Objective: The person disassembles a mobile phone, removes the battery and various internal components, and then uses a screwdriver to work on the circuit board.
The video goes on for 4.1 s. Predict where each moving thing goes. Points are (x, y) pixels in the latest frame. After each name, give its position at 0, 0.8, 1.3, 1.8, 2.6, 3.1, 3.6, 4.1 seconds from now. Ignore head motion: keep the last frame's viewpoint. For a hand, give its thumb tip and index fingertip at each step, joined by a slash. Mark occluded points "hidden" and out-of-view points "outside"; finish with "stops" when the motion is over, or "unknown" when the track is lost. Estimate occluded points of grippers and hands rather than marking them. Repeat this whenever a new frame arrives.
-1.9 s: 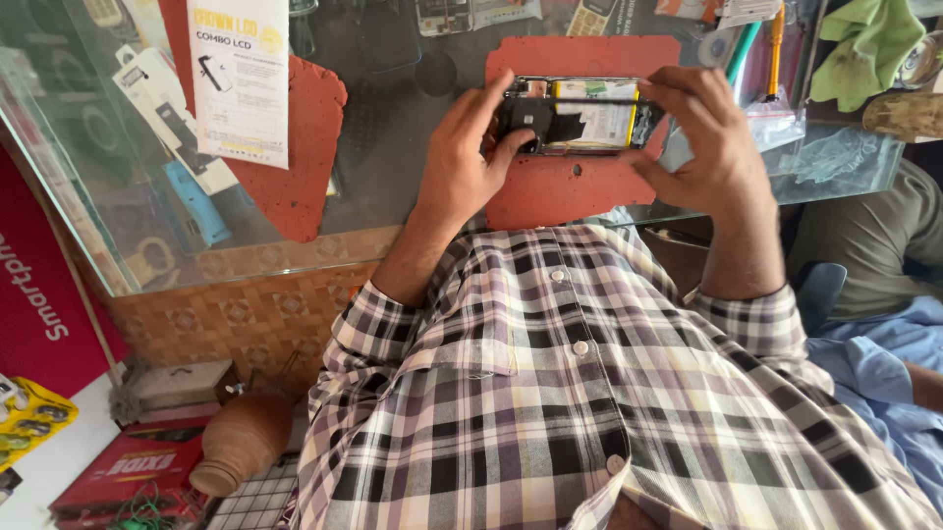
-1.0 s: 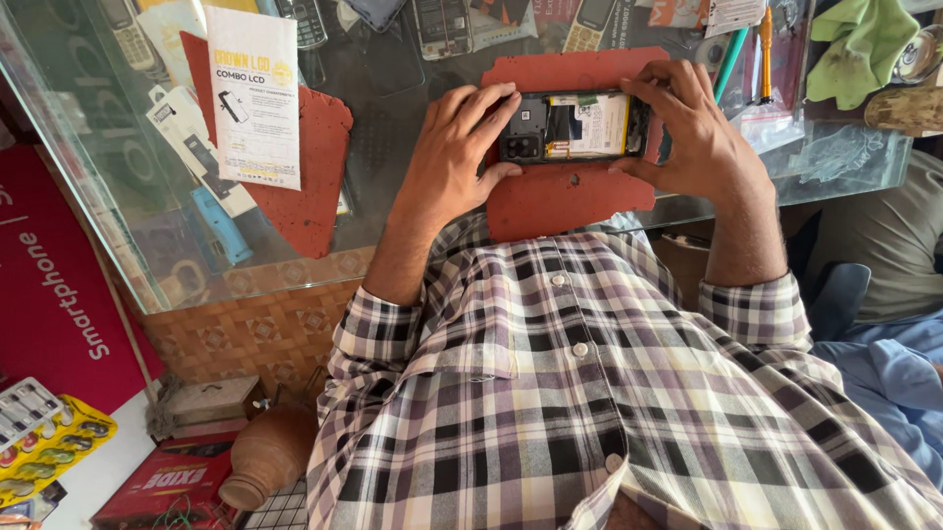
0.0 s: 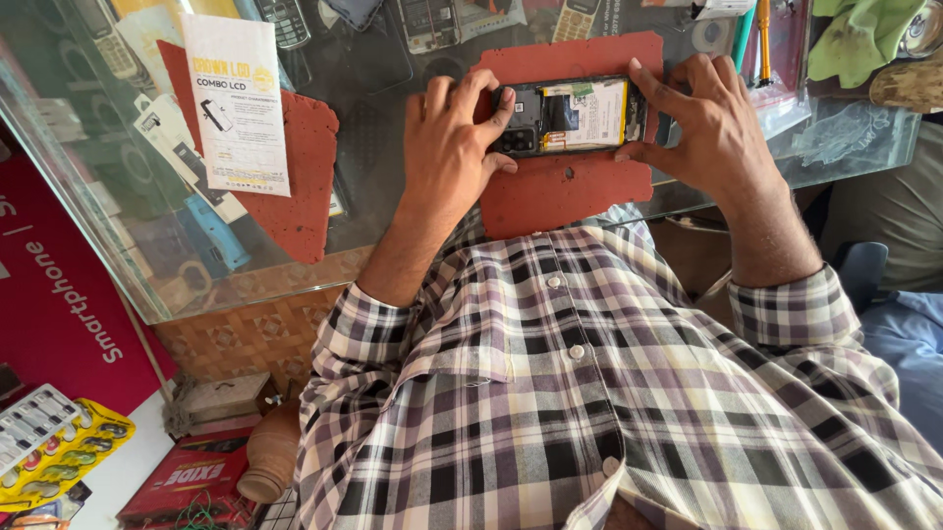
black smartphone with open back: (567, 118) (564, 100) (570, 91) (624, 77) (577, 124) (574, 122) (600, 115) (586, 120)
left hand: (512, 172)/(510, 103) (531, 123)/(532, 81) (528, 98)/(546, 78) (570, 132)/(569, 78) (536, 140)/(550, 106) (537, 133)/(547, 124) (567, 123)/(578, 101) (549, 125)/(562, 103)
right hand: (626, 162)/(639, 72) (602, 109)/(596, 91) (599, 94)/(601, 83) (603, 118)/(605, 93) (593, 126)/(596, 109) (590, 117)/(596, 114) (607, 116)/(620, 103) (604, 119)/(610, 108)

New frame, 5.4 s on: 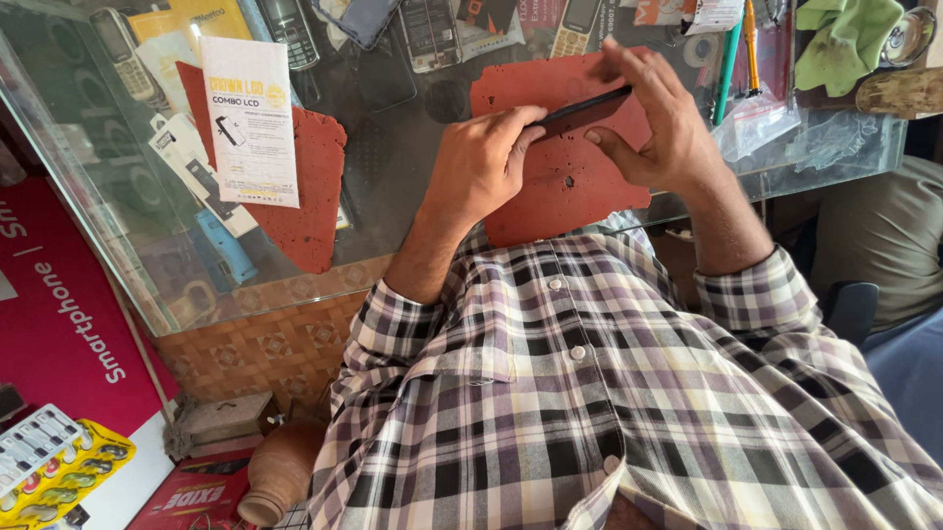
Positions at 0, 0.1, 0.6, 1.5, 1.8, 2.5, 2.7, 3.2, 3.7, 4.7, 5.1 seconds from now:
black smartphone with open back: (575, 113) (563, 116) (537, 131) (541, 163) (553, 165) (563, 134) (551, 143) (544, 128) (559, 142) (563, 126) (544, 125)
left hand: (539, 132)/(540, 114) (537, 137)/(532, 110) (504, 146)/(509, 131) (510, 171)/(524, 145) (535, 180)/(535, 145) (515, 164)/(517, 127) (516, 164)/(517, 139) (519, 137)/(511, 107) (536, 153)/(550, 129) (515, 135)/(513, 112) (496, 139)/(492, 119)
right hand: (595, 126)/(601, 71) (597, 116)/(600, 86) (557, 137)/(556, 113) (546, 172)/(550, 146) (573, 159)/(586, 145) (635, 125)/(647, 103) (596, 137)/(602, 123) (596, 127)/(602, 119) (595, 141)/(608, 118) (623, 140)/(647, 104) (628, 141)/(648, 124)

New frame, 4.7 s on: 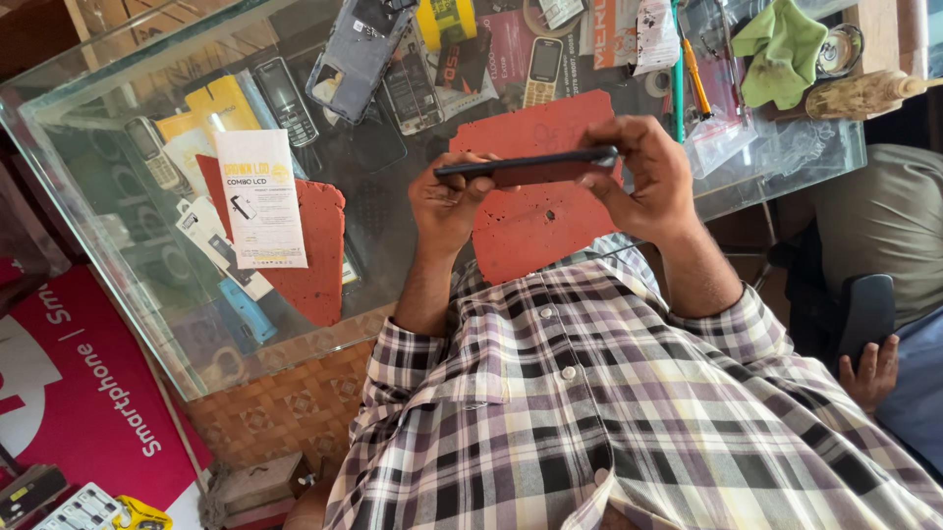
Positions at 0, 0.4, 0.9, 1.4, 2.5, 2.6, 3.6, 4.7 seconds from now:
black smartphone with open back: (526, 168) (511, 169) (500, 167) (492, 180) (509, 196) (509, 197) (514, 198) (516, 200)
left hand: (485, 181)/(482, 161) (471, 185)/(466, 169) (486, 140)/(480, 127) (501, 154)/(479, 141) (530, 171)/(509, 153) (531, 171)/(510, 153) (536, 173)/(517, 155) (533, 175)/(518, 157)
right hand: (581, 174)/(595, 141) (586, 174)/(600, 158) (535, 209)/(550, 174) (536, 215)/(526, 172) (546, 189)/(552, 193) (547, 190)/(552, 194) (551, 191)/(559, 198) (555, 189)/(562, 200)

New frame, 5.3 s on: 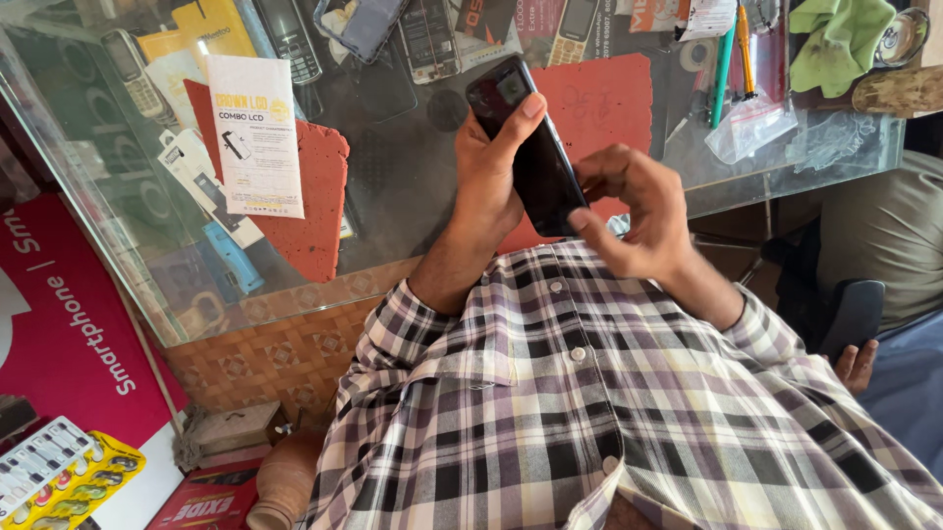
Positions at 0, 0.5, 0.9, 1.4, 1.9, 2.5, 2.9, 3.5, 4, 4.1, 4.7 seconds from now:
black smartphone with open back: (529, 149) (539, 165) (530, 146) (529, 172) (514, 168) (527, 178) (533, 182) (531, 179) (532, 176) (535, 172) (557, 141)
left hand: (534, 102)/(523, 103) (495, 115)/(520, 97) (448, 135)/(547, 49) (509, 161)/(489, 116) (517, 136)/(495, 111) (544, 146)/(509, 127) (554, 149)/(519, 133) (555, 144)/(521, 131) (555, 141)/(519, 129) (551, 140)/(518, 128) (451, 98)/(459, 82)
right hand: (576, 209)/(581, 176) (564, 216)/(568, 197) (539, 232)/(537, 219) (571, 210)/(575, 198) (561, 213)/(566, 193) (568, 173)/(576, 183) (573, 172)/(582, 187) (572, 172)/(580, 183) (580, 167)/(584, 178) (575, 165)/(581, 171) (567, 170)/(552, 136)

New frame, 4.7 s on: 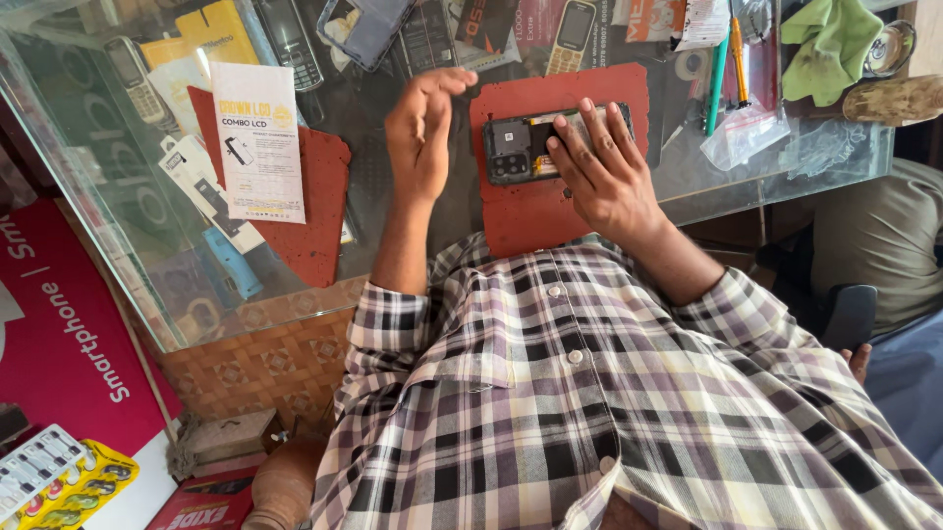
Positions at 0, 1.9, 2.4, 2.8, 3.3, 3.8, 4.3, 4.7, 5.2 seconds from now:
orange precision screwdriver: (738, 62) hidden (596, 179) (582, 185) (553, 183) (560, 160) (545, 155) (547, 155) (553, 165)
grey-blue phone back cover: (364, 26) hidden hidden hidden hidden hidden hidden hidden (413, 80)
left hand: (453, 100)/(462, 85) (394, 15)/(384, 19) (527, 178)/(498, 152) (538, 185)/(507, 161) (535, 176)/(513, 148) (526, 164)/(532, 142) (472, 139)/(480, 112) unknown
right hand: (566, 174)/(552, 140) (579, 206)/(596, 189) (580, 188)/(642, 178) (562, 193)/(618, 184) (555, 183)/(564, 183) (561, 165)/(577, 155) (547, 165)/(578, 145) (535, 163)/(557, 145) (537, 172)/(559, 159)

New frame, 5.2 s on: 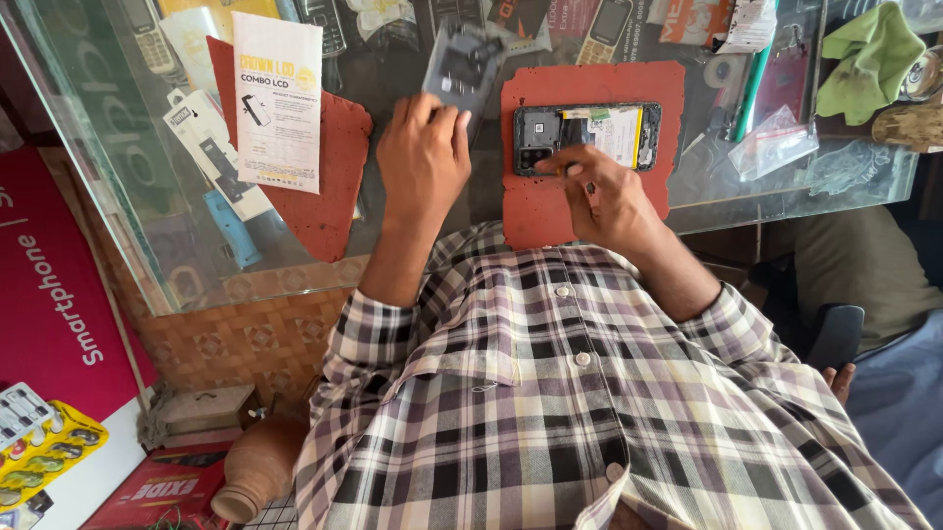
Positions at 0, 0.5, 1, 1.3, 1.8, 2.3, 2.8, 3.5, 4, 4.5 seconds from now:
orange precision screwdriver: (576, 172) (567, 163) (570, 172) (567, 168) (559, 171) (621, 162) (605, 187) (586, 185) (571, 137) (571, 140)
grey-blue phone back cover: (460, 77) (450, 125) stops
left hand: (465, 110)/(454, 110) (461, 56)/(458, 56) (462, 52)/(457, 54) (459, 49)/(454, 51) (477, 103)/(461, 92) (545, 180)/(514, 153) (548, 181)/(515, 155) (549, 174)/(521, 149) (526, 153)/(534, 111) (520, 163)/(536, 117)
right hand: (556, 177)/(582, 167) (557, 177)/(589, 155) (550, 173)/(578, 163) (547, 167)/(574, 153) (558, 177)/(577, 168) (600, 168)/(670, 155) (583, 188)/(648, 190) (574, 185)/(605, 180) (572, 142)/(588, 128) (577, 149)/(589, 132)

